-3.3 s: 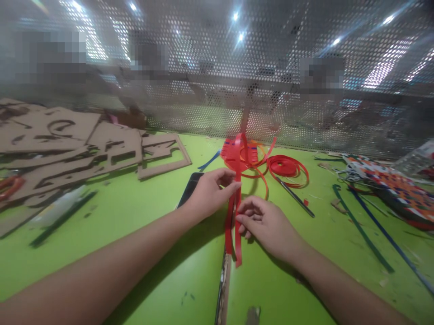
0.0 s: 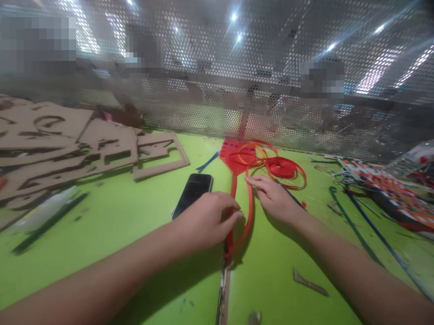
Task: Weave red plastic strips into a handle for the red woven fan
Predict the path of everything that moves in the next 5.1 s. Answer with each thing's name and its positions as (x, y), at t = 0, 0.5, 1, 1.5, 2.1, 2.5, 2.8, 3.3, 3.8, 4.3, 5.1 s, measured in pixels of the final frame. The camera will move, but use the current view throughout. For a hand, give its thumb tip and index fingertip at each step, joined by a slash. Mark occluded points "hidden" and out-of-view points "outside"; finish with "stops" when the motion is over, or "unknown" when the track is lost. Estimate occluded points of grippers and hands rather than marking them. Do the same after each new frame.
red plastic strip: (250, 203) (257, 212) (257, 207) (259, 208) (259, 207) (259, 205) (257, 205) (257, 211) (261, 213) stops
red plastic strip: (266, 149) (266, 149) (266, 149) (264, 161) (278, 183) (278, 191) (278, 195) (279, 202) (281, 206) (287, 192) (299, 187)
left hand: (241, 214)/(241, 219) (263, 200)/(258, 209) (260, 205)/(260, 206) (258, 209)/(258, 210) (261, 209)/(259, 211) (259, 207)/(257, 208) (258, 203)/(255, 204) (261, 197)/(257, 198) (267, 205)/(264, 206) (264, 207)/(260, 207) (270, 207)/(264, 207)
right hand: (256, 188)/(242, 180) (270, 214)/(254, 199) (277, 197)/(263, 189) (265, 163)/(259, 163) (288, 167)/(281, 172) (314, 160)/(307, 168) (279, 184)/(272, 180) (279, 195)/(270, 197) (273, 211)/(265, 202) (281, 203)/(277, 204) (288, 175)/(289, 186)

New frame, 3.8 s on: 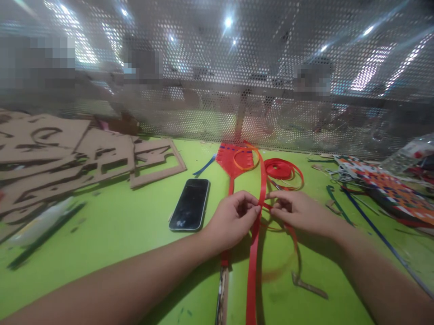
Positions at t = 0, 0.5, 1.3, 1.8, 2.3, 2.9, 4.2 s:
red plastic strip: (275, 209) (276, 196) (290, 191) (282, 203) (277, 189) (269, 190) (270, 197)
left hand: (263, 208)/(261, 209) (261, 209)/(257, 210) (266, 210)/(260, 210) (265, 215)/(265, 217) (258, 211)/(260, 220) (258, 216)/(257, 213) (254, 231)/(255, 227)
right hand: (270, 213)/(263, 205) (277, 206)/(274, 206) (283, 178)/(285, 188) (273, 187)/(273, 191) (284, 186)/(278, 195) (262, 212)/(266, 212) (261, 211)/(265, 207)

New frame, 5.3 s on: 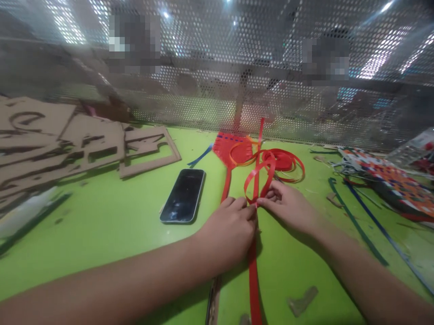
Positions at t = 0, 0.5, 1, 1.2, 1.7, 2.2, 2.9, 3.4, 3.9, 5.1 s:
red plastic strip: (254, 215) (255, 213) (255, 207) stops
red plastic strip: (264, 190) (263, 188) (258, 186) (261, 186) (249, 185) (258, 190) (261, 194) stops
left hand: (257, 230)/(252, 227) (260, 233)/(252, 227) (259, 234)/(255, 224) (258, 235)/(257, 219) (258, 237)/(258, 223) (257, 238)/(260, 221) (259, 239)/(263, 220) (259, 241)/(263, 221) (261, 234)/(264, 219) (262, 236)/(265, 212)
right hand: (258, 201)/(259, 198) (257, 200)/(263, 185) (259, 201)/(260, 201) (259, 200)/(259, 201) (258, 201)/(259, 207) (262, 202)/(258, 204) (267, 206)/(256, 209) (269, 213)/(255, 212) unknown

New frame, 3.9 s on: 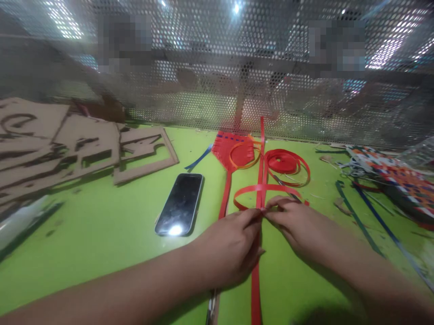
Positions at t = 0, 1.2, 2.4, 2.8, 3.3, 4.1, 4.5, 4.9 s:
left hand: (263, 247)/(267, 229) (264, 250)/(267, 221) (262, 248)/(268, 218) (263, 249)/(267, 217) (263, 248)/(266, 217) (263, 248)/(266, 219) (263, 248)/(266, 219) (265, 248)/(263, 222)

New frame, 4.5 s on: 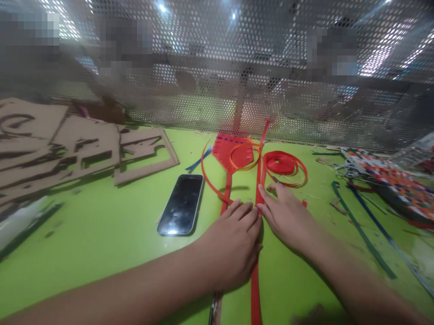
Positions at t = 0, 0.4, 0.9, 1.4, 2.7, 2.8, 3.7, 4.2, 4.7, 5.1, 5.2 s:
red plastic strip: (261, 200) (260, 202) (258, 200) (260, 199) (255, 196) stops
left hand: (264, 246)/(265, 218) (265, 246)/(262, 221) (244, 226)/(254, 211) (255, 209)/(255, 204) (256, 208)/(260, 211) (255, 208)/(260, 212) (251, 230)/(255, 212) (249, 231)/(257, 209) (247, 225)/(257, 212) (259, 231)/(259, 210) (255, 229)/(259, 210)

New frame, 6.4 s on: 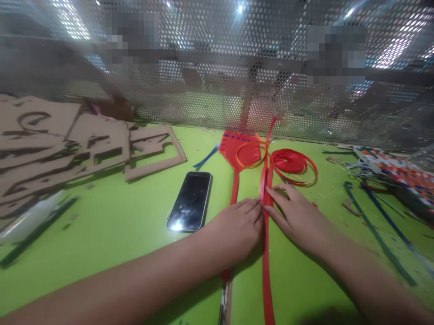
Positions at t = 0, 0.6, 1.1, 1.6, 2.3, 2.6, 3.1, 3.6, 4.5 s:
left hand: (257, 234)/(265, 213) (255, 233)/(267, 212) (258, 236)/(267, 215) (257, 239)/(264, 218) (258, 235)/(265, 219) (255, 234)/(266, 218) (245, 217)/(266, 210) (252, 232)/(268, 217) (254, 227)/(266, 212)
right hand: (267, 205)/(265, 192) (274, 213)/(262, 213) (275, 217)/(261, 217) (267, 229)/(257, 215) (278, 228)/(259, 214) (281, 225)/(258, 213) (291, 220)/(261, 214) (279, 215)/(264, 214) (280, 216)/(261, 210)

